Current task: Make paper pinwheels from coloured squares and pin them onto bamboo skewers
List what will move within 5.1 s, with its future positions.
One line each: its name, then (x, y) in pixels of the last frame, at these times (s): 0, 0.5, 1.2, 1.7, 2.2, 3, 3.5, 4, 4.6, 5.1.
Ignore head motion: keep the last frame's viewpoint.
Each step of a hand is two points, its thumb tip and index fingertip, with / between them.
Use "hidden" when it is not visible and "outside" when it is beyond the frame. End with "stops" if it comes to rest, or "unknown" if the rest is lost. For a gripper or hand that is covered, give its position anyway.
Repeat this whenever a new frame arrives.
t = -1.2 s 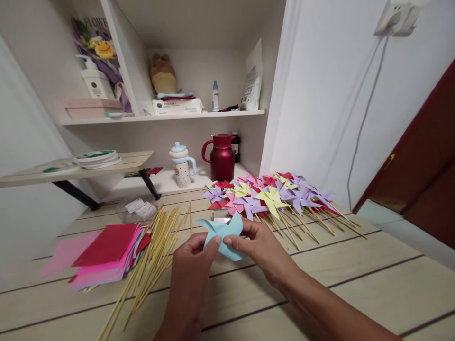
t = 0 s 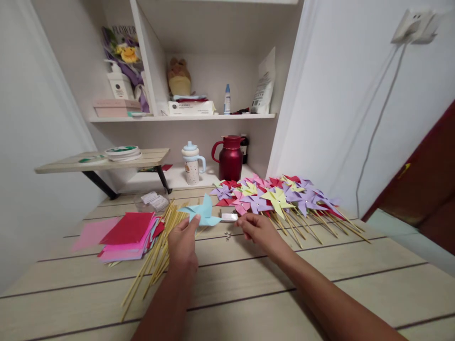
light blue paper pinwheel: (201, 213) (204, 215) (206, 217) (206, 218) (206, 218) (207, 218) (213, 218) (222, 219) (225, 218) (227, 218)
left hand: (201, 216)/(196, 216) (202, 218)/(200, 218) (206, 221)/(204, 220) (205, 221)/(202, 221) (205, 221)/(202, 221) (205, 220)/(203, 222) (211, 218)/(210, 219) (218, 221)/(218, 221) (221, 221)/(220, 222) (223, 223)/(223, 225)
right hand: (239, 222)/(238, 230) (236, 238)/(232, 238) (233, 237)/(225, 237) (233, 240)/(229, 242) (233, 242)/(230, 244) (232, 242)/(231, 245) (235, 227)/(236, 231) stops

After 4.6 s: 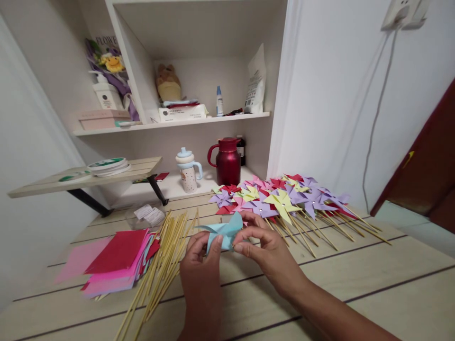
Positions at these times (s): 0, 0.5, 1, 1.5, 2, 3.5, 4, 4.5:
light blue paper pinwheel: (224, 232) (226, 233) (229, 234) (231, 236) (232, 238) (236, 239) stops
left hand: (220, 237)/(219, 237) (222, 238)/(223, 241) (223, 239)/(225, 243) (227, 241)/(229, 244) stops
right hand: (233, 244)/(234, 247) (234, 242)/(237, 247) (235, 241)/(237, 247) (235, 243)/(237, 247) (237, 243)/(238, 247) (239, 243)/(240, 248) (238, 240)/(239, 247) (237, 239)/(243, 205)

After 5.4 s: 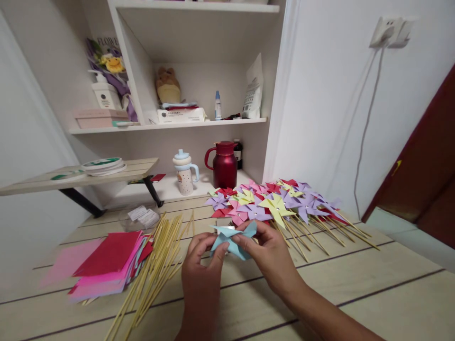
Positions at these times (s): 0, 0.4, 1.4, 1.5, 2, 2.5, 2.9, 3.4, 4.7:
light blue paper pinwheel: (234, 240) (232, 241) (233, 262) (233, 262) (232, 256) (233, 261) (235, 256) (232, 246) (234, 269)
left hand: (224, 243)/(222, 241) (224, 244)/(226, 243) (219, 256)/(230, 250) (219, 257)/(230, 251) (221, 257)/(225, 241) (227, 258)/(231, 254) (226, 256)/(231, 253) (224, 249)/(228, 246) (217, 263)/(230, 256)
right hand: (235, 236)/(238, 238) (233, 241)/(232, 227) (240, 249)/(236, 252) (240, 248)/(237, 252) (242, 246)/(237, 248) (244, 247)/(236, 251) (241, 243)/(240, 237) (236, 246)/(238, 242) (245, 253)/(238, 255)

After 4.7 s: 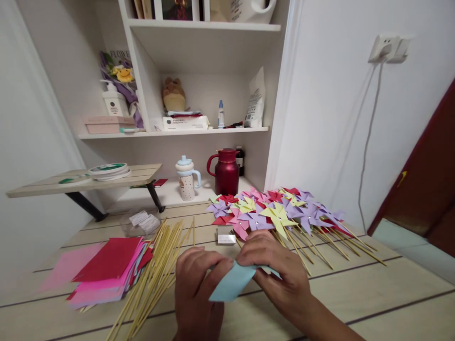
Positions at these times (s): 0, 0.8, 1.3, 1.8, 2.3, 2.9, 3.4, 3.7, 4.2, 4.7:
light blue paper pinwheel: (235, 280) (240, 244) (248, 241) (250, 240) (250, 244) (250, 243) (249, 240) (250, 240) (249, 242) (252, 238)
bamboo skewer: hidden hidden hidden hidden hidden hidden (126, 318) (128, 319) (130, 338) (176, 297)
left hand: (218, 273)/(231, 266) (212, 243)/(212, 230) (194, 240)/(207, 244) (214, 250)/(225, 262) (200, 241)/(214, 250) (86, 335)/(91, 333) outside outside outside outside
right hand: (246, 264)/(239, 266) (239, 241)/(245, 239) (246, 240)/(251, 235) (248, 239)/(254, 233) (249, 244)/(254, 237) (249, 243)/(254, 236) (248, 243)/(252, 236) (249, 242)/(253, 235) (248, 244)/(251, 235) (252, 240)/(255, 240)

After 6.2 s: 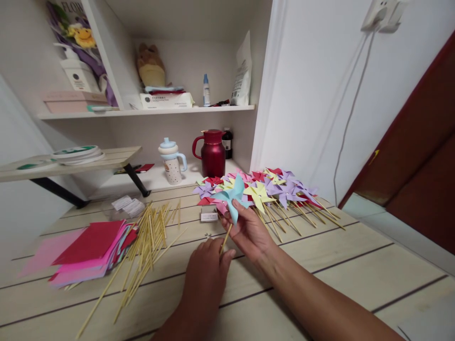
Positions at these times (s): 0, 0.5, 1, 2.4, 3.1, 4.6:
light blue paper pinwheel: (234, 196) (229, 199) (229, 198) (210, 258) stops
bamboo skewer: (227, 237) (227, 234) (219, 232) (208, 232) (211, 237) (213, 238)
left hand: (230, 251)/(231, 247) (226, 249)/(231, 246) (218, 243)/(227, 246) (201, 244)/(204, 236) (198, 252)/(209, 241) (199, 257)/(209, 243)
right hand: (231, 200)/(233, 203) (228, 203)/(230, 207) (231, 200)/(231, 203) (218, 248)/(209, 247) (221, 246)/(210, 244) (225, 246)/(211, 243)

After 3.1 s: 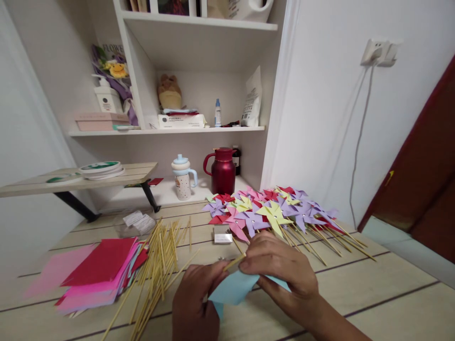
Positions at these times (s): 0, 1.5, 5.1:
light blue paper pinwheel: (236, 287) (238, 288) (239, 298)
bamboo skewer: (234, 262) (237, 265) (238, 278)

